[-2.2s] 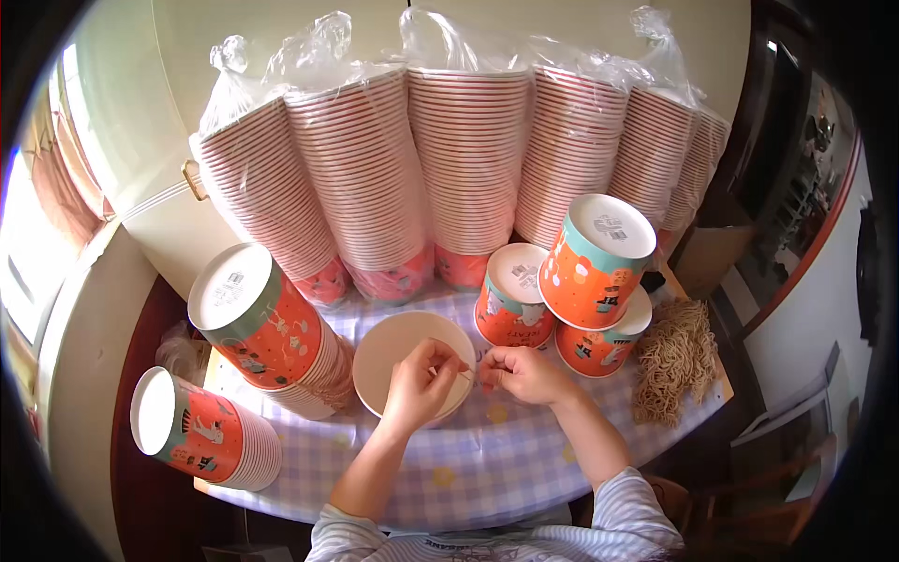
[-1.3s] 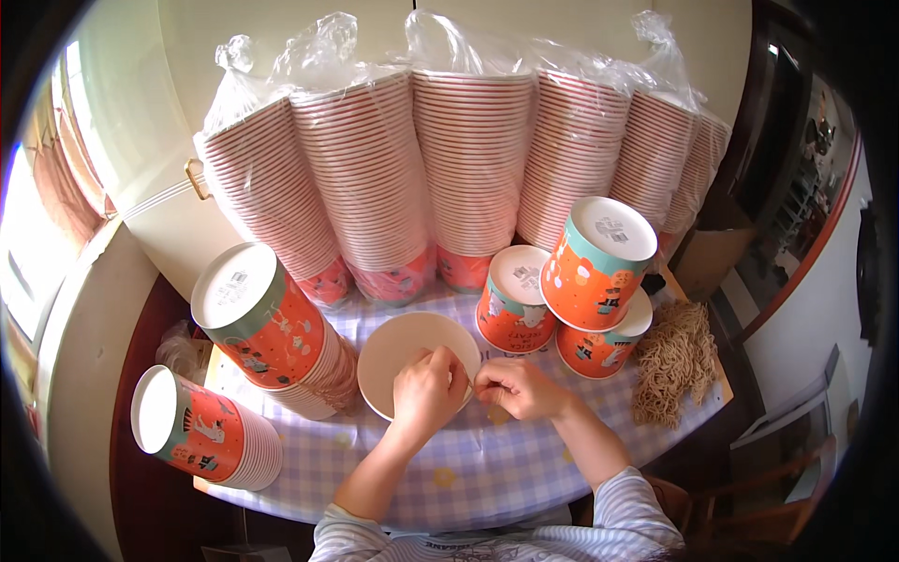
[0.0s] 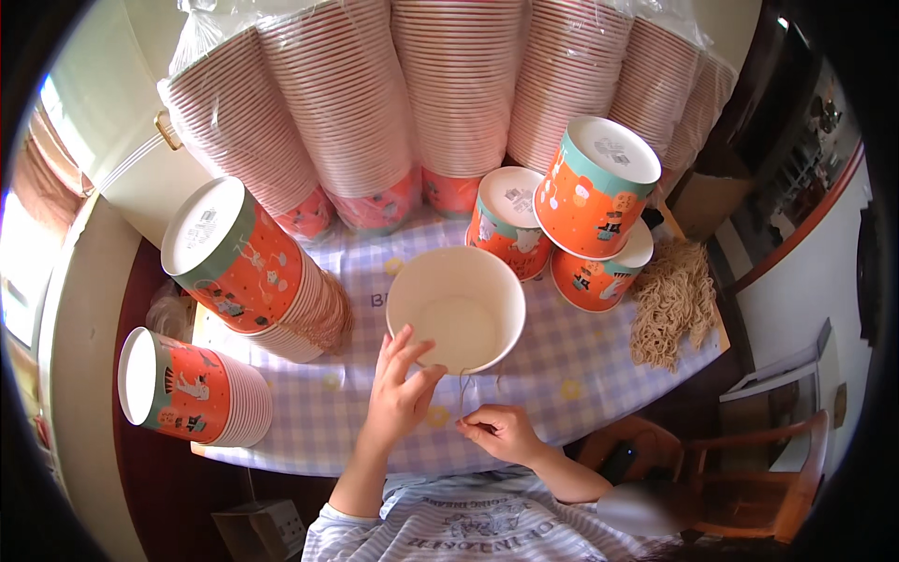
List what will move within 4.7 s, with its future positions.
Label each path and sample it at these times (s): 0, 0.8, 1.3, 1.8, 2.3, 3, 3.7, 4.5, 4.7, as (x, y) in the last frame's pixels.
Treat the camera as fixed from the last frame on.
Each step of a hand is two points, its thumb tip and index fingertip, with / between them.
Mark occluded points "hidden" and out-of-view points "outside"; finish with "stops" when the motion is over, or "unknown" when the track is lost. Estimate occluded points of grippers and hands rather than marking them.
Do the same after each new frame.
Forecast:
short piece of twine: (462, 395) (463, 381) (463, 387) (459, 391) (461, 373) (494, 344) (531, 308) hidden hidden
short piece of twine: hidden hidden hidden hidden hidden (582, 415) (496, 400) (409, 308) (421, 299)
left hand: (431, 375)/(437, 366) (464, 404)/(459, 405) (464, 376)/(463, 380) (463, 359)/(457, 366) (455, 373)/(432, 377) (448, 365)/(452, 349) (477, 404)/(486, 390) (379, 294)/(383, 289) (375, 291)/(374, 287)
right hand: (459, 428)/(462, 424) (466, 414)/(477, 420) (466, 441)/(468, 441) (468, 452)/(472, 452) (466, 461)/(478, 450) (658, 482)/(628, 496) (566, 379)/(531, 400) (416, 311)/(416, 304) (424, 307)/(426, 297)

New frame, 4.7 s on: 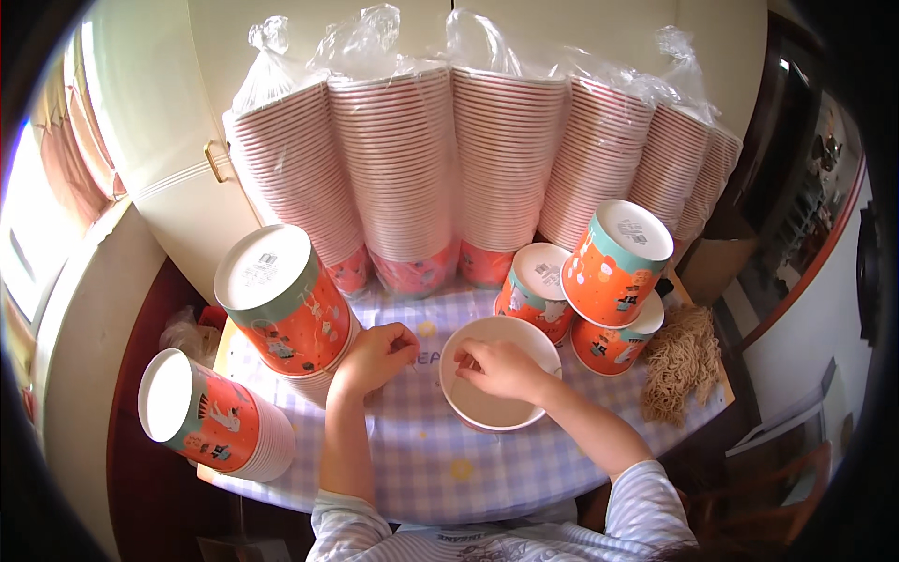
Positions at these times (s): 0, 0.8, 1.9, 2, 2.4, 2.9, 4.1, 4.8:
orange and teal paper bucket: (500, 372) (523, 376) (482, 322) (483, 326) (485, 325) (486, 324) (487, 330) (535, 348)
short piece of twine: (455, 361) hidden hidden hidden (472, 373) (471, 372) (487, 369) (502, 360)
left hand: (414, 352)/(413, 347) (482, 368)/(476, 358) (462, 348)/(455, 344) (473, 356)/(465, 350) (470, 359)/(467, 350) (466, 364)/(465, 357) (473, 385)/(466, 376) (488, 374)/(497, 372)
right hand: (458, 369)/(459, 359) (507, 386)/(504, 348) (468, 372)/(472, 348) (467, 381)/(476, 352) (469, 383)/(479, 357) (467, 382)/(474, 358) (503, 358)/(497, 356) (512, 352)/(509, 353)

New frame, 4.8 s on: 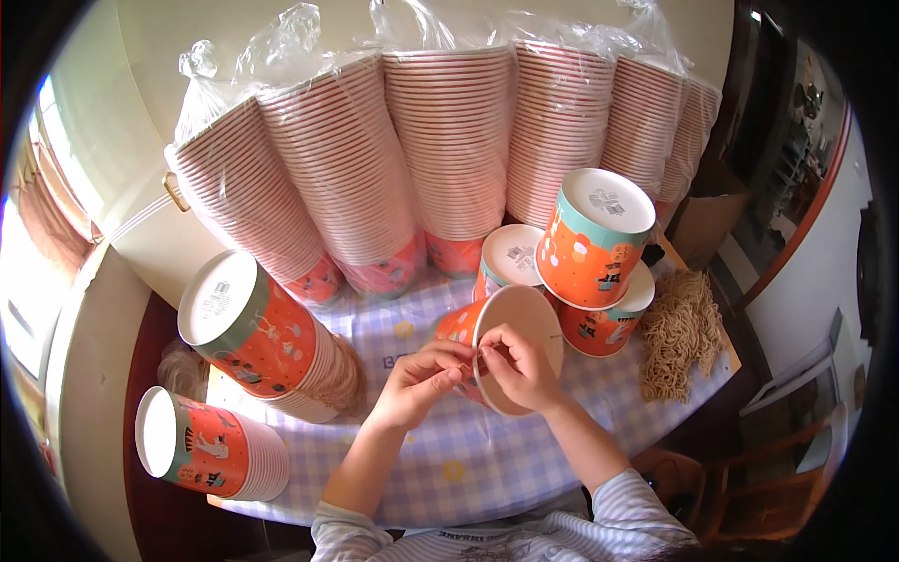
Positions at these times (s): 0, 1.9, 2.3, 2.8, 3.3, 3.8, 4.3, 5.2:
short piece of twine: (473, 361) (463, 375) (460, 372) (460, 372) (456, 367) (450, 362) stops
left hand: (459, 378)/(468, 375) (445, 355)/(447, 357) (451, 373)/(453, 362) (454, 381)/(453, 372) (445, 377)/(452, 367) (436, 361)/(437, 357) (436, 358)/(437, 357) (433, 375)/(430, 358)
right hand: (484, 350)/(482, 351) (456, 385)/(458, 378) (460, 370)/(461, 370) (460, 367)/(459, 367) (466, 369)/(461, 358) (460, 362)/(457, 357) (453, 370)/(450, 360) (452, 366)/(455, 359)

